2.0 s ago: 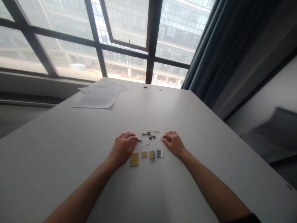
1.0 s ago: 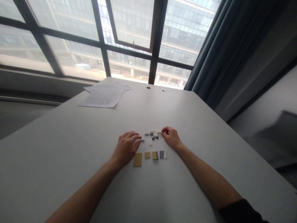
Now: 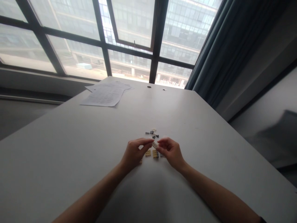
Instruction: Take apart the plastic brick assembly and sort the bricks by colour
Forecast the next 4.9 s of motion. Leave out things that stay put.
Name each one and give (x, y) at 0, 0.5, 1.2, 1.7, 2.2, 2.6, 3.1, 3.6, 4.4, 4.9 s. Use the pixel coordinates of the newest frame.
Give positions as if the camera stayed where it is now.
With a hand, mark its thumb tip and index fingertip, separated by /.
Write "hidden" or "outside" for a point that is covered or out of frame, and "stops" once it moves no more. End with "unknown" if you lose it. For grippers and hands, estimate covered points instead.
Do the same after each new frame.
long cream brick: (155, 146) (166, 145) (169, 152) stops
flat white tile: (151, 141) (151, 141) (151, 141) (151, 141) (151, 141) (151, 141) (150, 142) (149, 141) (165, 164) (166, 164)
flat white tile: (167, 138) (167, 138) (167, 138) (167, 138) (167, 138) (167, 138) (166, 138) (166, 139) (169, 160) (170, 164)
left hand: (152, 144)/(154, 143) (145, 139)/(144, 139) (141, 138)/(141, 138) (141, 138)/(141, 138) (142, 138)/(141, 138) (140, 137)/(141, 135) (145, 142)/(149, 141) (148, 144)/(149, 139) (164, 167)/(166, 161) (165, 171)/(163, 172)
right hand: (157, 148)/(158, 143) (165, 151)/(165, 143) (170, 156)/(169, 148) (170, 157)/(168, 149) (169, 157)/(168, 149) (172, 147)/(170, 142) (171, 140)/(165, 138) (168, 142)/(163, 138) (172, 161)/(170, 155) (172, 168)/(170, 168)

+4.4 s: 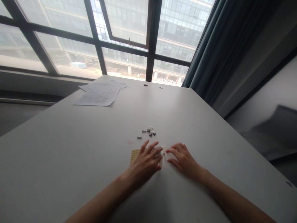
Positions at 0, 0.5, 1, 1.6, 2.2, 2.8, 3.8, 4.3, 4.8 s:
small cream brick: (153, 131) (153, 131) (153, 131) (153, 131) (152, 131) (146, 140) (164, 144) stops
left hand: (161, 165)/(163, 158) (161, 168)/(160, 169) (163, 170)/(163, 164) (146, 144)/(146, 141) (138, 141)/(141, 138) (146, 141)/(146, 139) (140, 139)/(140, 139) (137, 138)/(139, 138) (136, 138)/(138, 138)
right hand: (168, 158)/(166, 153) (169, 164)/(167, 165) (169, 163)/(166, 162) (170, 155)/(167, 152) (151, 132)/(152, 133) (146, 137)/(148, 144) (165, 144)/(164, 145) (165, 141)/(164, 141) (152, 128)/(147, 127)

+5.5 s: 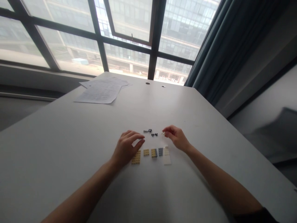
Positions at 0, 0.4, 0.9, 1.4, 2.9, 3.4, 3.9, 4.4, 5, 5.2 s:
curved white piece: (163, 133) (154, 144) (154, 145) (164, 138) (166, 140) hidden hidden hidden hidden (166, 142)
small grey brick: (141, 138) (141, 138) (141, 138) (141, 138) (141, 138) (138, 139) (137, 139) (134, 138) (136, 129) (148, 139)
small grey brick: (146, 131) (146, 131) (146, 131) (146, 131) (146, 131) (146, 131) (145, 130) (145, 132) (147, 130) (158, 136)
left hand: (144, 140)/(144, 140) (154, 147)/(153, 145) (153, 145)/(152, 146) (144, 138)/(144, 139) (138, 139)/(140, 139) (143, 140)/(139, 137) (138, 139)/(139, 140) (136, 139)/(136, 136) (136, 131)/(138, 128) (147, 142)/(149, 139)
right hand: (165, 133)/(163, 132) (158, 144)/(157, 146) (156, 148)/(156, 144) (166, 138)/(166, 137) (167, 137)/(165, 138) (161, 136)/(160, 135) (146, 131)/(144, 131) (143, 136)/(144, 133) (150, 131)/(147, 130) (158, 138)/(157, 135)

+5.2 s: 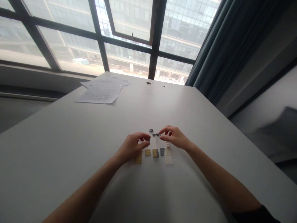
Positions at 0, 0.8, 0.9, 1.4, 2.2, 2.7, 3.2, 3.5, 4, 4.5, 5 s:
small grey brick: (150, 139) (158, 143) (158, 143) (158, 144) (159, 138) (159, 136) (155, 134) (158, 134) (159, 144) (158, 144) (161, 144)
small grey brick: (160, 136) (161, 143) stops
left hand: (149, 142)/(151, 139) (155, 141)/(157, 141) (156, 141)/(157, 142) (158, 143)/(158, 142) (158, 137)/(159, 138) (158, 137)/(159, 138) (158, 136)/(157, 134) (157, 140)/(158, 137) (156, 141)/(159, 139) (156, 143)/(158, 145) (155, 140)/(156, 142)
right hand: (160, 138)/(158, 135) (162, 142)/(161, 141) (162, 143)/(161, 142) (161, 143)/(160, 142) (160, 139)/(158, 139) (159, 137)/(159, 138) (157, 135)/(157, 136) (159, 135)/(159, 136) (162, 143)/(159, 144) (162, 144)/(159, 145) (165, 144)/(160, 145)

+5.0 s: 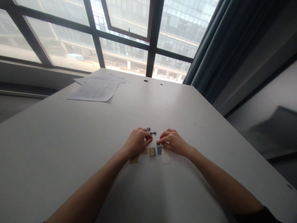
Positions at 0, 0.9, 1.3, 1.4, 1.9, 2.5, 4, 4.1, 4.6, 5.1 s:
small black brick: (151, 133) (151, 133) (148, 135) (147, 136) (145, 137) (146, 133) (149, 144) stops
small black brick: (155, 133) (154, 133) (152, 135) (152, 136) (152, 137) (152, 135) (153, 144) stops
square black piece: (148, 129) (148, 129) (148, 129) (148, 129) (148, 129) (148, 129) (148, 129) (149, 129) (150, 130) (153, 138)
left hand: (151, 139)/(153, 141) (145, 134)/(149, 131) (147, 136)/(149, 136) (146, 136)/(148, 137) (143, 137)/(145, 137) (145, 133)/(145, 135) (146, 136)/(145, 138) (144, 134)/(144, 135) (148, 131)/(150, 131) (145, 133)/(145, 133)
right hand: (162, 143)/(157, 144) (156, 134)/(155, 133) (154, 135)/(152, 135) (155, 136)/(152, 136) (155, 137)/(151, 137) (154, 135)/(150, 135) (151, 132)/(150, 127) (149, 131)/(148, 127) (150, 129)/(150, 133) (153, 139)/(153, 139)

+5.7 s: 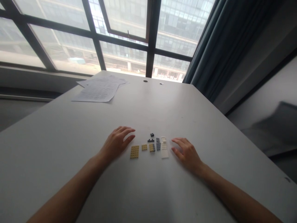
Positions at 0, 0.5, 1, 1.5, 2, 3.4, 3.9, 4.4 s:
small cream brick: (164, 141) (164, 141) (164, 141) (164, 141) (164, 141) (200, 138) stops
wide grey brick block: (158, 147) (158, 146) (164, 146) (193, 142) hidden (195, 142) (195, 142) hidden
left hand: (134, 136)/(135, 132) (136, 147)/(138, 141) (136, 149)/(138, 143) (136, 149)/(137, 143) (136, 150)/(138, 144) stops
right hand: (174, 147)/(171, 141) (150, 175)/(157, 148) (158, 182)/(163, 151) (195, 170)/(193, 145) (192, 156)/(191, 139) (205, 140)/(200, 138) (206, 152)/(201, 150) (182, 148)/(176, 143)

